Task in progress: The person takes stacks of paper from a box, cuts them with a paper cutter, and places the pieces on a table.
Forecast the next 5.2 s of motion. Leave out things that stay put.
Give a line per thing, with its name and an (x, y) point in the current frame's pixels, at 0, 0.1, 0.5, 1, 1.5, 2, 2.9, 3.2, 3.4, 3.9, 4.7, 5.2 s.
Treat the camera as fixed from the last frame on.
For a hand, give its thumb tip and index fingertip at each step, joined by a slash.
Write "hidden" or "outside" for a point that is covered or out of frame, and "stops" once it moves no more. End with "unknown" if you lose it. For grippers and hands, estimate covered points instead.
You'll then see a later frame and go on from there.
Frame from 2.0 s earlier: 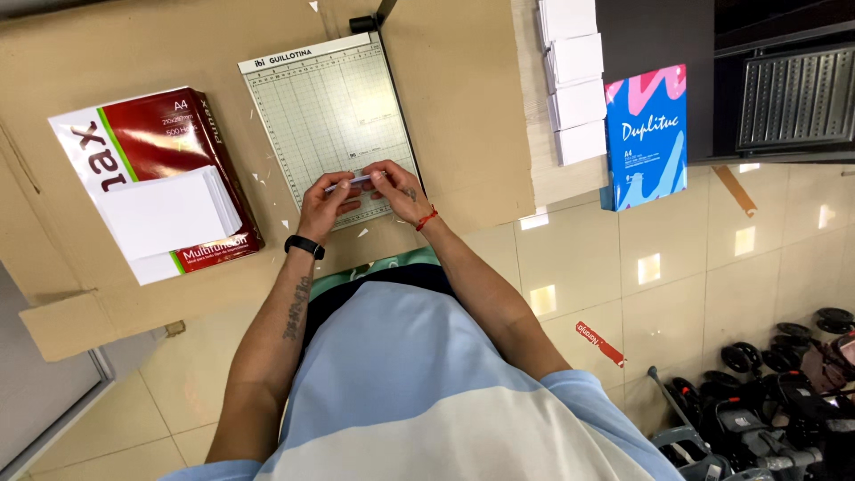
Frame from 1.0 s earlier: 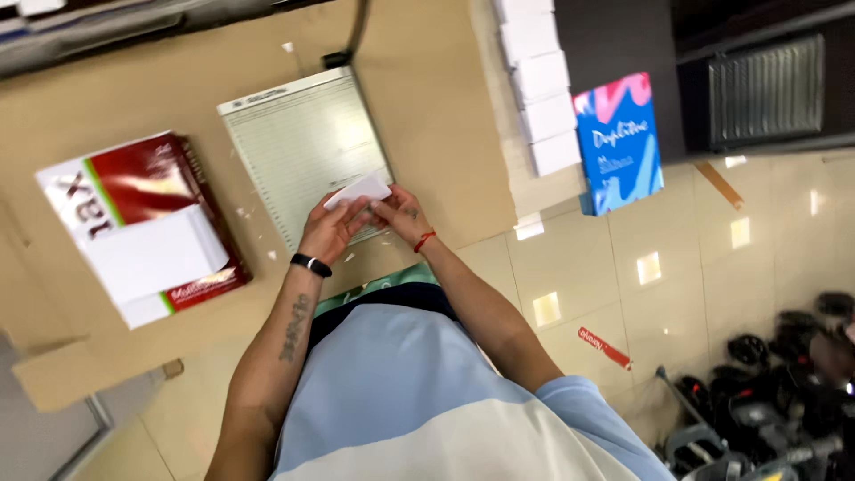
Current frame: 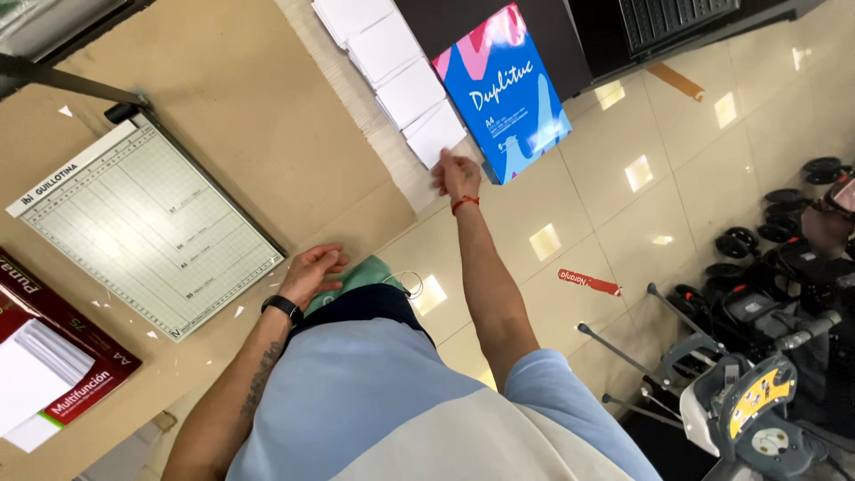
stack of white paper sheets: hidden hidden hidden hidden hidden hidden (7, 383) (21, 370) (15, 370) (21, 368) (25, 361) (22, 358)
left hand: (338, 252)/(341, 246) (343, 250)/(346, 244) (349, 244)/(351, 239) (350, 240)/(354, 236) (352, 243)/(356, 240) (372, 262)/(371, 252) (180, 411)/(179, 384) (169, 417)/(164, 391) (168, 412)/(165, 386) (167, 414)/(167, 388) (181, 411)/(178, 385) (184, 408)/(181, 384)
right hand: (445, 144)/(444, 156) (441, 149)/(444, 157) (441, 151)/(448, 153) (439, 151)/(447, 152) (439, 157)/(452, 151) (342, 220)/(360, 242) (85, 387)/(61, 378) (96, 369)/(67, 363) (96, 374)/(62, 364) (87, 370)/(57, 360) (99, 362)/(58, 354) (96, 362)/(58, 354)

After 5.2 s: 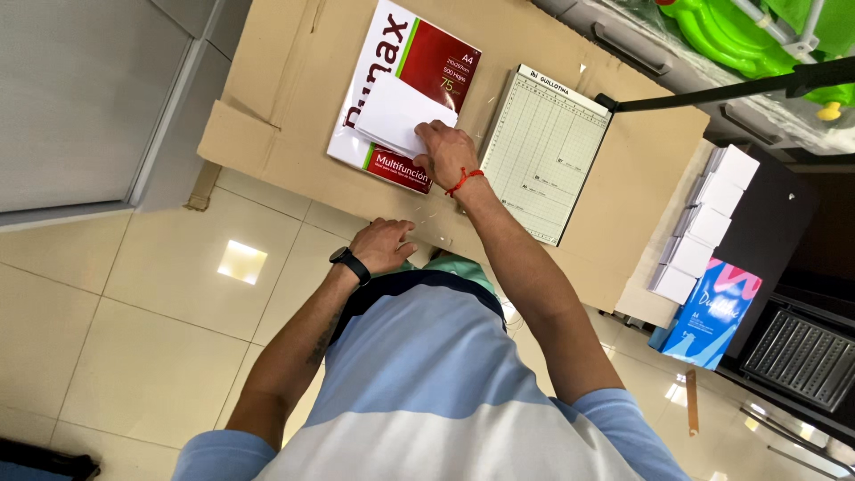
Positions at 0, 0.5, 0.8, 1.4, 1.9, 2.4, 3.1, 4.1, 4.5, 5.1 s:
stack of white paper sheets: (405, 114) (450, 108) (527, 157) (508, 209) (536, 221) (573, 166) (575, 161) (579, 160) (592, 161) (588, 164)
black paper cutter lever: (741, 90) (741, 90) (741, 90) (741, 90) (741, 90) (741, 90) (741, 90) (741, 90) outside (591, 203)
left hand: (414, 244)/(413, 227) (419, 249)/(418, 231) (432, 251)/(431, 233) (490, 183)/(493, 198) (520, 211)/(524, 205) (553, 178)/(555, 160) (552, 177)/(566, 151) (562, 175)/(571, 152) (572, 174)/(587, 154) (573, 177)/(584, 160)
right hand: (417, 162)/(417, 135) (489, 127)/(482, 112) (559, 172)/(553, 163) (542, 218)/(533, 211) (556, 245)/(554, 235) (575, 188)/(571, 190) (589, 183)/(583, 186) (603, 194)/(591, 206) outside (566, 285)/(565, 303)

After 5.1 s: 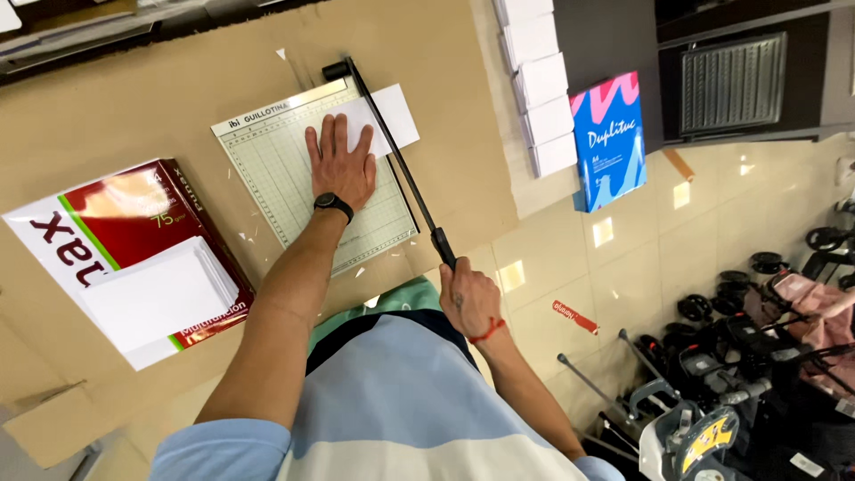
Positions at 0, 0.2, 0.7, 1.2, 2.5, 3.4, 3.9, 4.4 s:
stack of white paper sheets: (375, 124) (378, 126) (382, 123) (372, 123) (396, 112) stops
stack of white paper sheets: hidden hidden hidden hidden (161, 281) (156, 259) (151, 262) (149, 265)
black paper cutter lever: (403, 171) (394, 169) (441, 154) outside stops
left hand: (372, 153)/(368, 125) (374, 154)/(371, 126) (373, 153)/(371, 126) (377, 143)/(374, 117) (396, 249)/(385, 233) (322, 311)/(306, 295) (324, 307)/(313, 292) (284, 320)/(279, 305)
right hand: (441, 267)/(456, 275) (426, 263)/(439, 269) (466, 268)/(458, 241) (425, 125)/(416, 76) (406, 210)/(415, 213) (220, 283)/(201, 261) (212, 280)/(184, 258) (189, 289)/(172, 255)

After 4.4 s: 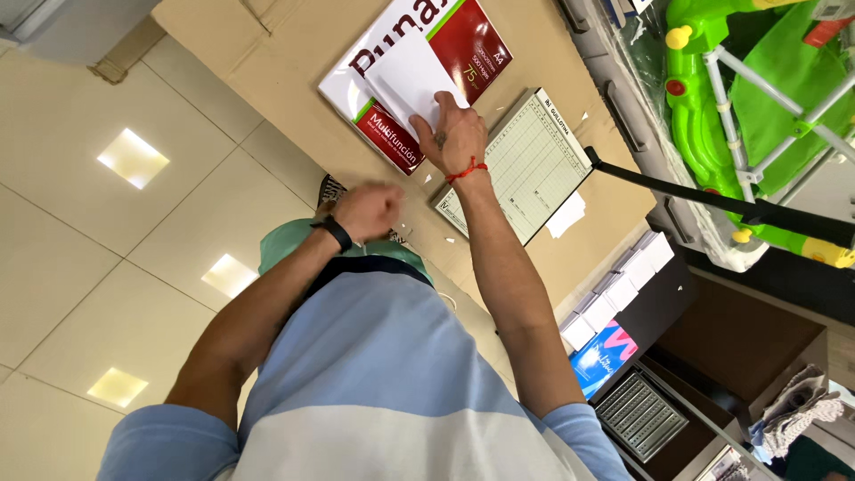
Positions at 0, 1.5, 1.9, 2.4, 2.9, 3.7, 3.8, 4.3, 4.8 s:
stack of white paper sheets: (415, 81) (413, 75) (414, 76) (415, 75) (420, 76) (518, 198) (512, 199) (503, 226) (496, 226)
left hand: (397, 208)/(399, 197) (383, 117)/(405, 76) (360, 98)/(354, 64) (364, 101)/(360, 67) (361, 110)/(351, 72) (448, 196)/(458, 191) (461, 202)/(468, 194) (495, 202)/(502, 198) (503, 213)/(512, 211)
right hand: (413, 122)/(436, 99) (406, 104)/(433, 94) (396, 106)/(435, 97) (390, 122)/(434, 99) (410, 117)/(431, 100) (533, 214)/(537, 205) (523, 220)/(526, 209) (521, 261)/(551, 244) (516, 239)/(525, 229)

